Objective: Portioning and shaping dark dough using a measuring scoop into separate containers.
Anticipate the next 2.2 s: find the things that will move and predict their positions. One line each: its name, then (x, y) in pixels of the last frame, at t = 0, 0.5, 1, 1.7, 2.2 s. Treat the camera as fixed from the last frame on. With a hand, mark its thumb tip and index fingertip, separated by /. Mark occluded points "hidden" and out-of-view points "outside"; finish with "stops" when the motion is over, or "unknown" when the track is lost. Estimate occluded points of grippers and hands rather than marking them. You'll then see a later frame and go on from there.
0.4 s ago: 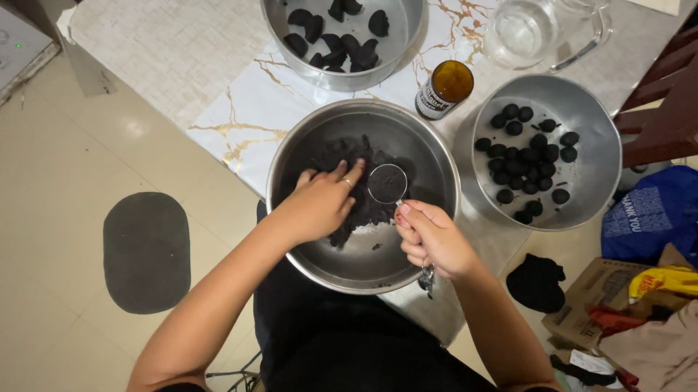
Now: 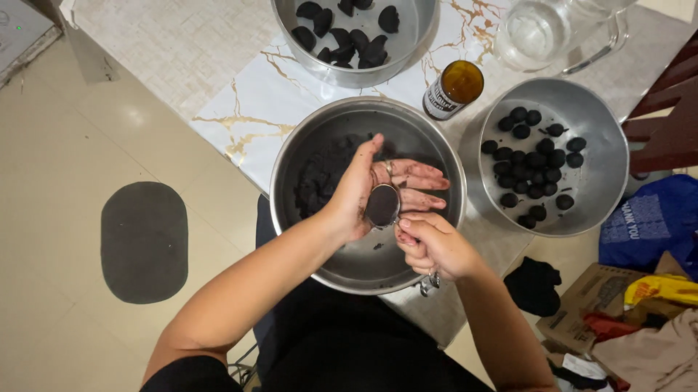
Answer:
metal measuring scoop set: (385, 207) (388, 197) (391, 188) (381, 198) (389, 188)
left hand: (377, 131)/(433, 165) (442, 185)/(406, 174) (344, 177)/(378, 138) (354, 172)/(379, 124) (367, 199)/(398, 160)
right hand: (403, 223)/(412, 241) (393, 233)/(393, 239) (401, 210)/(399, 229) (395, 216)/(396, 236) (411, 204)/(415, 224)

